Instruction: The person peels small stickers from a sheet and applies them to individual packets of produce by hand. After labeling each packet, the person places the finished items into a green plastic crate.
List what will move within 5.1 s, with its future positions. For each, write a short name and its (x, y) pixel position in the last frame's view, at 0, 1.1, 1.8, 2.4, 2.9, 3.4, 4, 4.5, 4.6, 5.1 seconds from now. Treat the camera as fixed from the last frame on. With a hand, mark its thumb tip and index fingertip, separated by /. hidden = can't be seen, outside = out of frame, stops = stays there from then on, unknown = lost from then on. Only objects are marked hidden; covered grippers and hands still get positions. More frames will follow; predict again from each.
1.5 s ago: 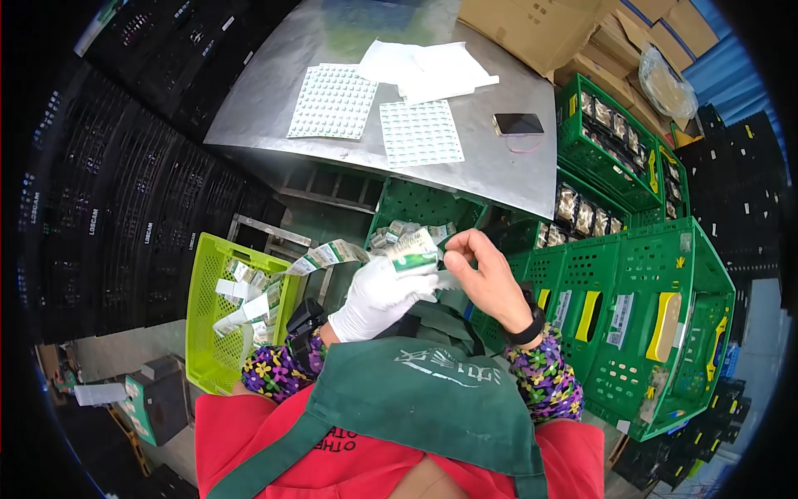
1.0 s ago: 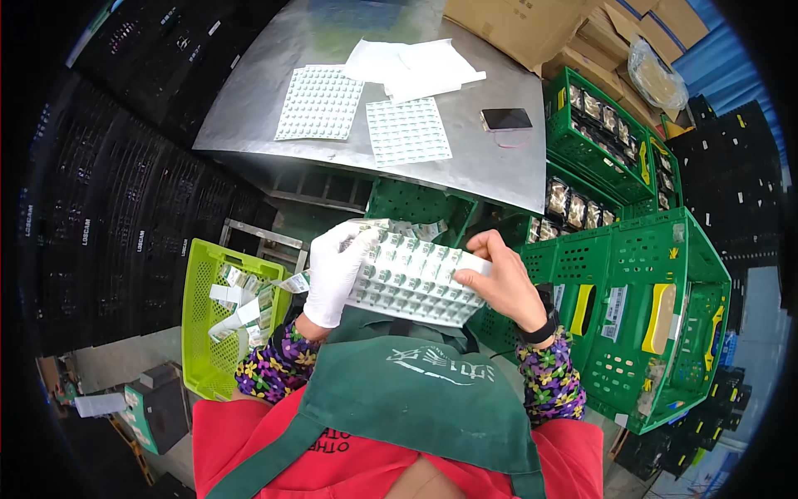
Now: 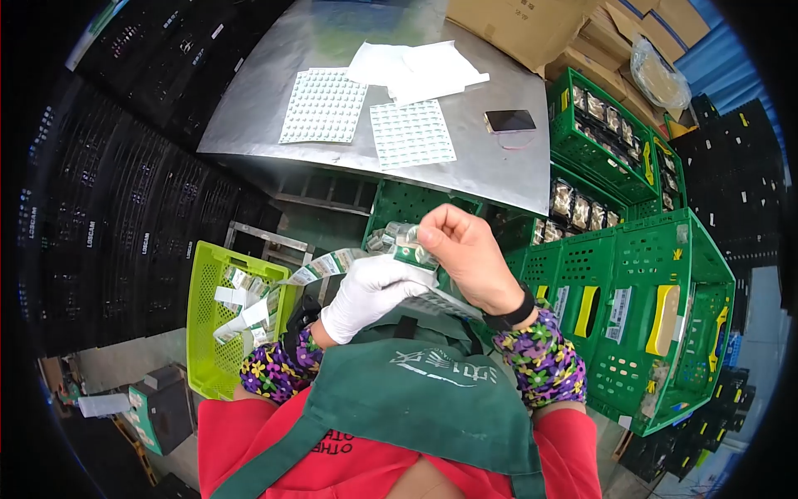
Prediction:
sheet of small green and white stickers: (439, 298) (435, 310) (426, 288) (419, 297) (404, 294) (403, 288) (432, 300) (430, 317) (433, 321) (430, 293)
long strip of green and white product labels: (410, 253) (419, 249) (403, 253) (398, 261) (356, 235) (381, 242) (401, 257) (418, 252) (421, 255) (405, 254)
left hand: (421, 288)/(426, 277) (416, 309)/(420, 298) (415, 299)/(417, 284) (415, 295)/(416, 281) (367, 249)/(369, 252) (394, 254)/(394, 255) (412, 294)/(416, 284) (416, 313)/(420, 301) (421, 319)/(425, 309) (412, 288)/(416, 275)
right hand: (421, 232)/(421, 237) (438, 217)/(432, 220) (420, 246)/(425, 256) (410, 257)/(410, 239) (445, 276)/(454, 277) (417, 271)/(414, 265) (419, 266)/(419, 268) (437, 234)/(426, 238) (444, 222)/(441, 234) (437, 246)/(435, 235)

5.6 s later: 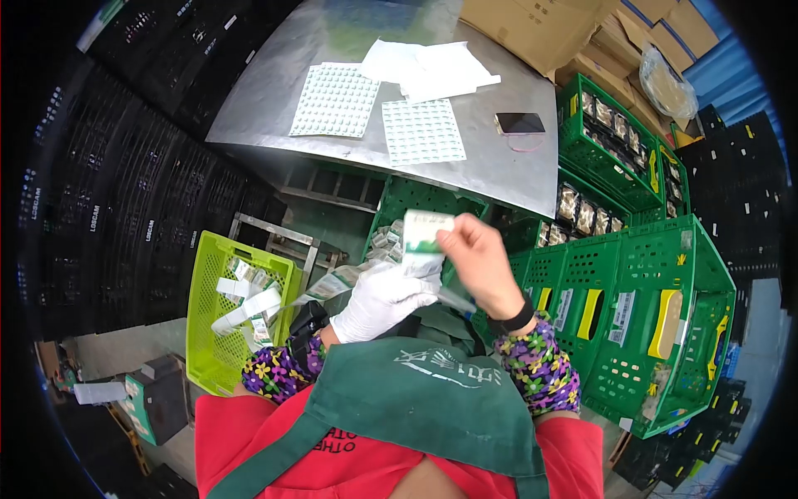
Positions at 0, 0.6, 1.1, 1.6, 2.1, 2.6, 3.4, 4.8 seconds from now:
sheet of small green and white stickers: (445, 297) (435, 286) (420, 291) (415, 293) (435, 303) (430, 296) (421, 296) (439, 274)
long strip of green and white product labels: (425, 243) (410, 257) (392, 235) (391, 237) (420, 239) (405, 248) (400, 252) (379, 209)
left hand: (427, 299)/(430, 285) (424, 292)/(425, 277) (400, 256)/(405, 249) (401, 258)/(410, 254) (415, 290)/(419, 283) (416, 279)/(420, 266) (419, 286)/(421, 272) (387, 222)/(390, 215)
right hand: (437, 233)/(441, 243) (429, 253)/(430, 236) (444, 272)/(452, 264) (433, 267)/(441, 264) (459, 199)/(459, 211) (436, 241)/(451, 249) (415, 252)/(423, 238) (499, 246)/(502, 248)

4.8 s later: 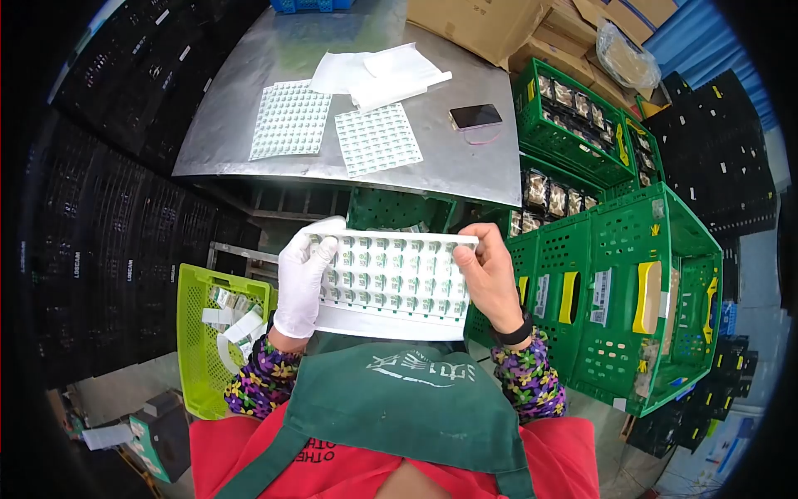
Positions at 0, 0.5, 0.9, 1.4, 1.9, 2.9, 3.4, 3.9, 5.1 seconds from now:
sheet of small green and white stickers: (394, 281) (389, 281) (382, 279) (402, 284) (392, 299) (392, 297) (391, 301) (390, 285) (387, 305)
long strip of green and white product labels: (327, 225) (324, 234) (326, 235) (354, 243) (362, 254) (367, 257) (367, 257) (357, 255) (370, 269)
left hand: (335, 237)/(339, 229) (326, 240)/(336, 235) (330, 241)/(340, 238) (363, 273)/(371, 262) (375, 288)/(381, 277) (381, 291)/(386, 278) (380, 291)/(385, 275) (372, 287)/(375, 271) (383, 298)/(388, 283)
right hand: (452, 245)/(457, 246) (462, 238)/(462, 245) (455, 250)/(460, 221) (439, 231)/(440, 233) (403, 230)/(408, 237) (400, 248)/(398, 232) (404, 242)/(404, 231) (405, 249)/(409, 251) (392, 260)/(390, 245)

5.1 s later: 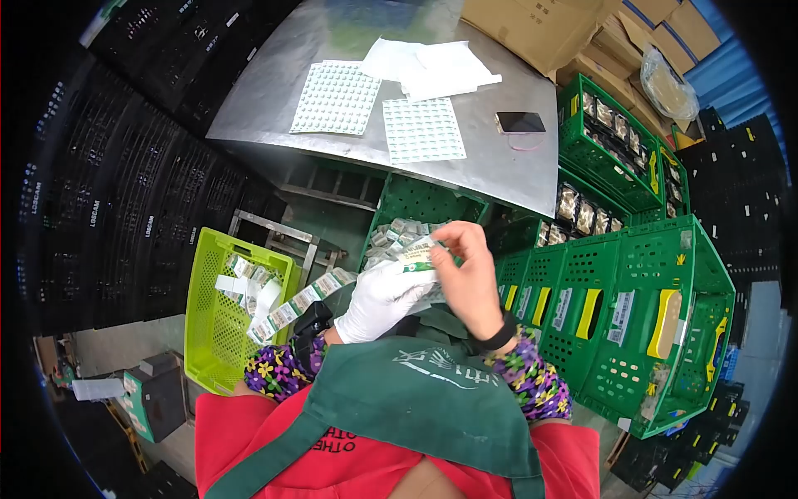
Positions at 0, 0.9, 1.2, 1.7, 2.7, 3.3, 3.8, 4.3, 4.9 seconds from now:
sheet of small green and white stickers: (428, 296) (423, 273) (436, 286) (432, 283) (430, 290) (441, 295) (419, 271) (420, 283) (446, 319)
long strip of green and white product labels: (415, 257) (393, 225) (419, 243) (412, 247) (414, 242) (415, 243) (390, 232) (400, 238) (441, 236)
left hand: (424, 288)/(432, 273) (396, 236)/(402, 228) (425, 273)/(431, 264) (418, 275)/(426, 261) (421, 278)/(426, 265) (425, 285)/(431, 272) (401, 260)/(407, 248) (411, 252)/(412, 249) (426, 302)/(431, 295)
right hand: (438, 252)/(440, 236) (464, 258)/(462, 245) (449, 238)/(449, 241) (443, 231)/(447, 239) (434, 250)/(438, 232) (454, 239)/(455, 214) (453, 259)/(460, 242) (435, 257)/(441, 245) (476, 182)/(475, 191)

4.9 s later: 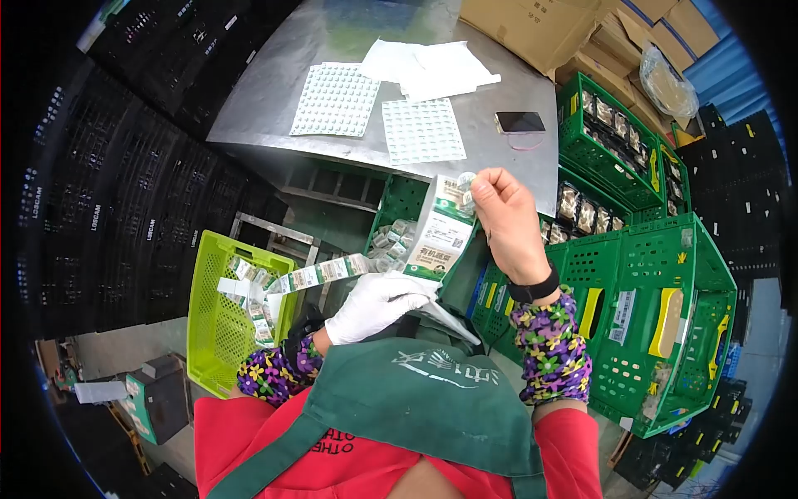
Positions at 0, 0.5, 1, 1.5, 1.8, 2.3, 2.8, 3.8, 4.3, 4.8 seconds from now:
sheet of small green and white stickers: (445, 319) (438, 288) (432, 296) (430, 288) (438, 307) (427, 291) (422, 288) (436, 299) (424, 292) (421, 283)
long strip of green and white product labels: (439, 236) (413, 251) (414, 234) (410, 248) (428, 242) (407, 254) (390, 235) (430, 229) (401, 244) (385, 237)
left hand: (425, 303)/(430, 296) (424, 292)/(430, 275) (420, 285)/(425, 275) (423, 286)/(426, 268) (431, 307)/(433, 294) (424, 288)/(427, 275) (397, 260)/(401, 252) (424, 286)/(432, 276) (416, 279)/(418, 268) (394, 262)/(400, 251)
right hand: (473, 182)/(472, 191) (434, 244)/(443, 251) (443, 235)/(445, 221) (429, 241)/(436, 236) (438, 217)/(428, 214) (424, 254)/(422, 237) (440, 263)/(446, 259) (448, 214)/(471, 179) (423, 254)/(429, 254) (478, 242)/(491, 233)

